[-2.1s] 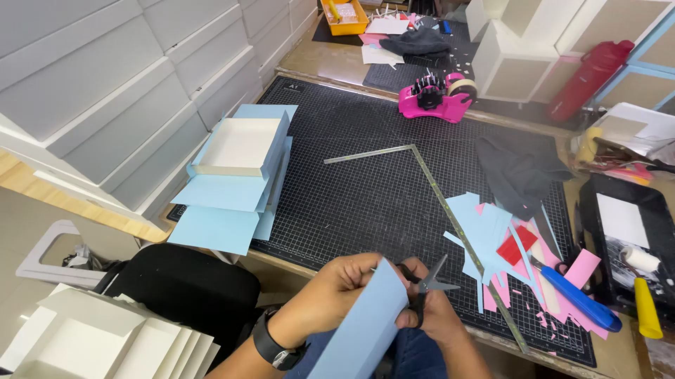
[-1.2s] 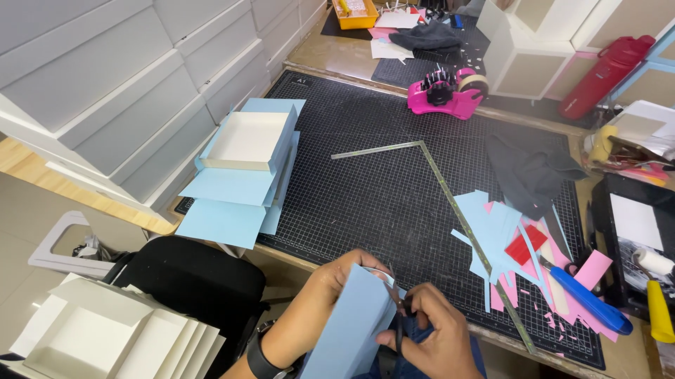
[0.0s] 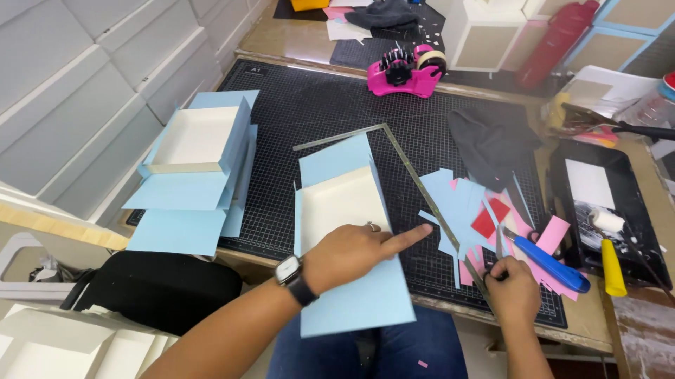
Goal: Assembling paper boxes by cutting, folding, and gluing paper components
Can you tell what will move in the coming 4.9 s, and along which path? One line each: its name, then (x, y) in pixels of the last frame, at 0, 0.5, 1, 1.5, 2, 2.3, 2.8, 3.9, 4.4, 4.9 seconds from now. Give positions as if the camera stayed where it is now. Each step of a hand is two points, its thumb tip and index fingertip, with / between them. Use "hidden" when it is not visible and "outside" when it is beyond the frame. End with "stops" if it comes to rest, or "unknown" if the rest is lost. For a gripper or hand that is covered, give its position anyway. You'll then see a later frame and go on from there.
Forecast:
white box tray with blue paper flaps: (344, 219) (309, 211) (287, 200) (267, 204) (356, 238) (349, 228) (344, 225) (360, 217) stops
black-handled scissors: (496, 272) (447, 237) (482, 250) stops
thin glue brush: (649, 265) (649, 265) (649, 265) (649, 265) (649, 265) (649, 265) (649, 265) outside outside (643, 191)
left hand: (367, 246)/(423, 228) (328, 200)/(325, 152) (298, 181)/(285, 139) (286, 176)/(261, 121) (384, 270)/(427, 257) (358, 284)/(389, 244) (394, 265)/(394, 235) (368, 265)/(370, 262) (365, 269)/(369, 261) (364, 269)/(368, 262)
right hand: (495, 279)/(494, 279) (434, 233)/(438, 226) (339, 356)/(308, 308) (290, 326)/(268, 286) (438, 322)/(433, 303) (453, 342)/(467, 325) (550, 268)/(560, 260) outside outside (660, 188)/(652, 194)

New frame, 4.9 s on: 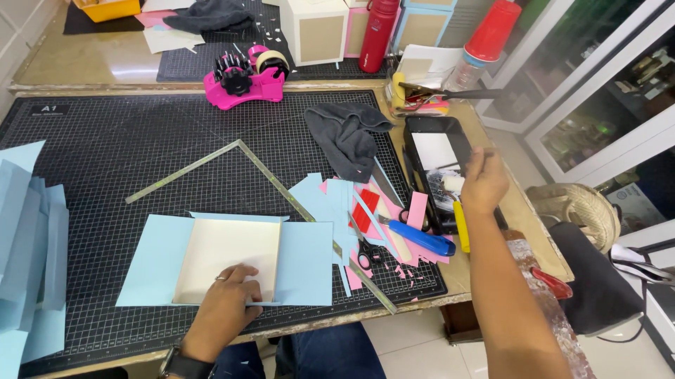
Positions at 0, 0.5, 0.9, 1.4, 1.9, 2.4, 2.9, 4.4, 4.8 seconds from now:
thin glue brush: (464, 162) (471, 181) (460, 190) (470, 183) (404, 250) (308, 306) (306, 304) (340, 240) (374, 259)
left hand: (255, 313)/(256, 303) (258, 315)/(255, 305) (259, 313)/(256, 304) (264, 313)/(259, 298) (268, 312)/(262, 299) (268, 312)/(262, 299) (267, 313)/(259, 302) (277, 269)/(274, 234) (236, 290)/(267, 277)
right hand: (480, 151)/(477, 156) (469, 175)/(464, 181) (462, 179)/(461, 192) (462, 176)/(470, 195) (434, 224)/(408, 240) (331, 285)/(322, 298) (336, 280)/(325, 293) (353, 220)/(342, 230) (398, 230)/(376, 241)

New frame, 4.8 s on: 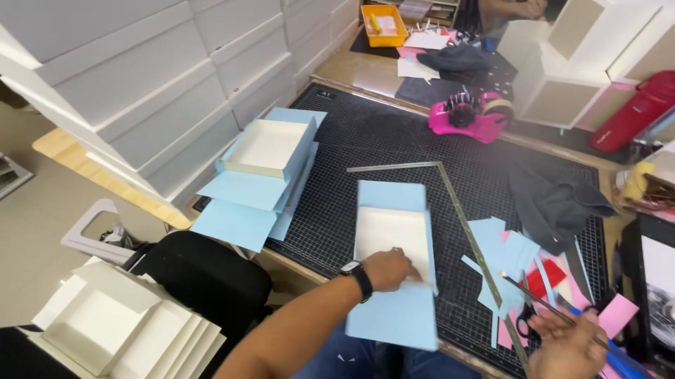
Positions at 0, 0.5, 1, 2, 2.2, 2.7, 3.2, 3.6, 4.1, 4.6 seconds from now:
white box tray with blue paper flaps: (393, 248) (382, 259) (375, 241) (388, 245) (388, 241) stops
thin glue brush: (564, 318) (548, 323) (542, 321) (512, 324) (510, 320) (499, 317) (487, 317) (466, 314) stops
left hand: (396, 272)/(422, 278) (420, 297)/(392, 274) (375, 290)/(382, 282) (391, 308)/(402, 295) (390, 303)/(401, 292) (392, 302)/(392, 290) (391, 303)/(399, 288) stops
right hand: (593, 311)/(555, 309) (586, 324)/(555, 322) (579, 312)/(532, 332) (531, 311)/(508, 314) (530, 309)/(507, 311) (514, 306)/(492, 309) (506, 312)/(486, 316) (465, 300)/(450, 306) (476, 307)/(456, 312) (473, 310)/(454, 315)

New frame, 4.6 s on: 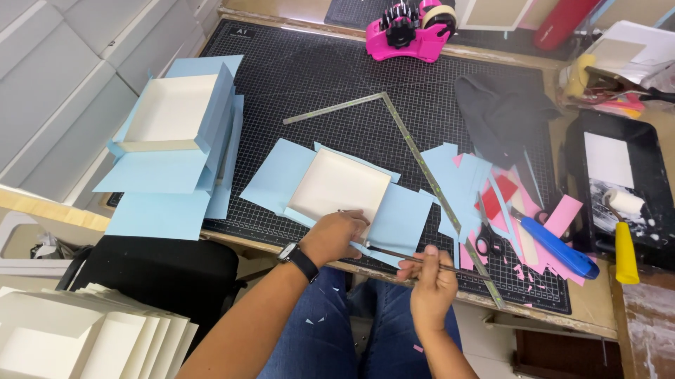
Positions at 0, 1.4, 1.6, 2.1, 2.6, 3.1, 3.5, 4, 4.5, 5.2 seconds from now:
thin glue brush: (425, 261) (668, 205) (548, 220) (449, 197) (452, 192) (445, 187) (448, 185) (653, 238) (607, 250) (607, 250)
red plastic scraper: (496, 196) (496, 196) (496, 196) (496, 196) (496, 196) (496, 196) (496, 196) (496, 196) (496, 196) (520, 186)
left hand: (356, 258)/(357, 242) (383, 227)/(373, 201) (389, 222)/(378, 183) (389, 222)/(377, 189) (388, 220)/(377, 189) (389, 221)/(378, 189) (390, 221)/(378, 190) (390, 238)/(370, 216) (357, 259)/(356, 247) (366, 248)/(367, 228)
right hand: (433, 251)/(415, 259) (674, 188)/(656, 197) (559, 208)/(537, 211) (451, 183)/(436, 193) (452, 179)/(437, 189) (444, 174)/(431, 186) (448, 171)/(433, 184) (624, 216)/(627, 222) (526, 246)/(527, 238) (516, 185)/(529, 186)

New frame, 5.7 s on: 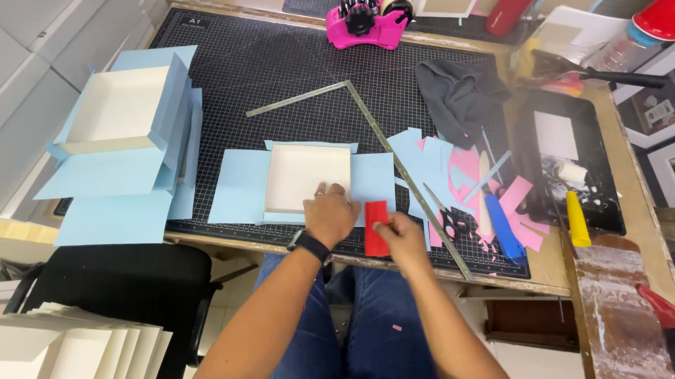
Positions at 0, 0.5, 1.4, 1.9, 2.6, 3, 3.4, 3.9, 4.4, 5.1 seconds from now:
white box tray with blue paper flaps: (308, 183) (308, 180) (322, 202) (320, 201) (321, 201) (321, 199) (312, 198) stops
red plastic scraper: (377, 228) (359, 226) (380, 183) (371, 166) (364, 168) (380, 148) (372, 160) (371, 169) (445, 126) (438, 139)
dark grey cloth: (461, 97) (461, 97) (461, 97) (461, 97) (461, 97) (461, 97) (461, 97) (461, 97) (461, 97) (447, 100)
left hand: (352, 203)/(342, 205) (349, 195)/(343, 213) (350, 155)/(357, 160) (363, 161)/(364, 160) (342, 184)/(349, 172) (342, 183)/(348, 172) (343, 182)/(349, 173) (342, 184)/(349, 175) (408, 125)/(419, 108) (436, 117)/(427, 118)
right hand: (375, 225)/(376, 223) (360, 222)/(360, 220) (379, 179)/(380, 180) (371, 162)/(370, 163) (364, 166)/(364, 165) (379, 157)/(381, 148) (368, 171)/(374, 164) (366, 181)/(372, 177) (462, 135)/(455, 135) (451, 151)/(441, 145)

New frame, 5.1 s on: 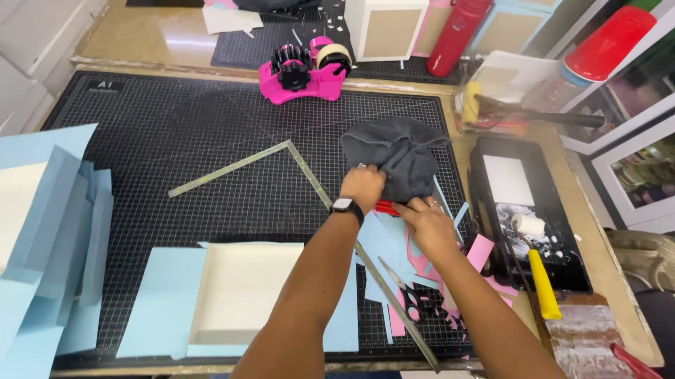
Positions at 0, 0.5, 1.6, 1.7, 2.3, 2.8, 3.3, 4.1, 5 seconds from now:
white box tray with blue paper flaps: (251, 297) (251, 297) (264, 276) (253, 285) (243, 297) (243, 286) (241, 289) (240, 289) (251, 286)
red plastic scraper: (388, 208) (387, 207) (420, 205) (427, 207) (320, 273) (316, 307) (317, 336) (318, 286) (296, 250)
dark grey cloth: (395, 156) (378, 158) (368, 177) stops
left hand: (386, 174)/(377, 176) (368, 201)/(365, 194) (285, 322)/(300, 312) (257, 343)/(275, 331) (302, 315)/(299, 302) (296, 326)/(294, 306) (297, 311)/(270, 269) (287, 306)/(273, 271) (275, 236)/(284, 243)
right hand: (404, 217)/(393, 210) (405, 217)/(395, 210) (424, 205)/(425, 198) (429, 207)/(430, 200) (321, 276)/(324, 265) (314, 310)/(322, 300) (311, 339)/(319, 323) (317, 288)/(322, 274) (290, 250)/(295, 240)

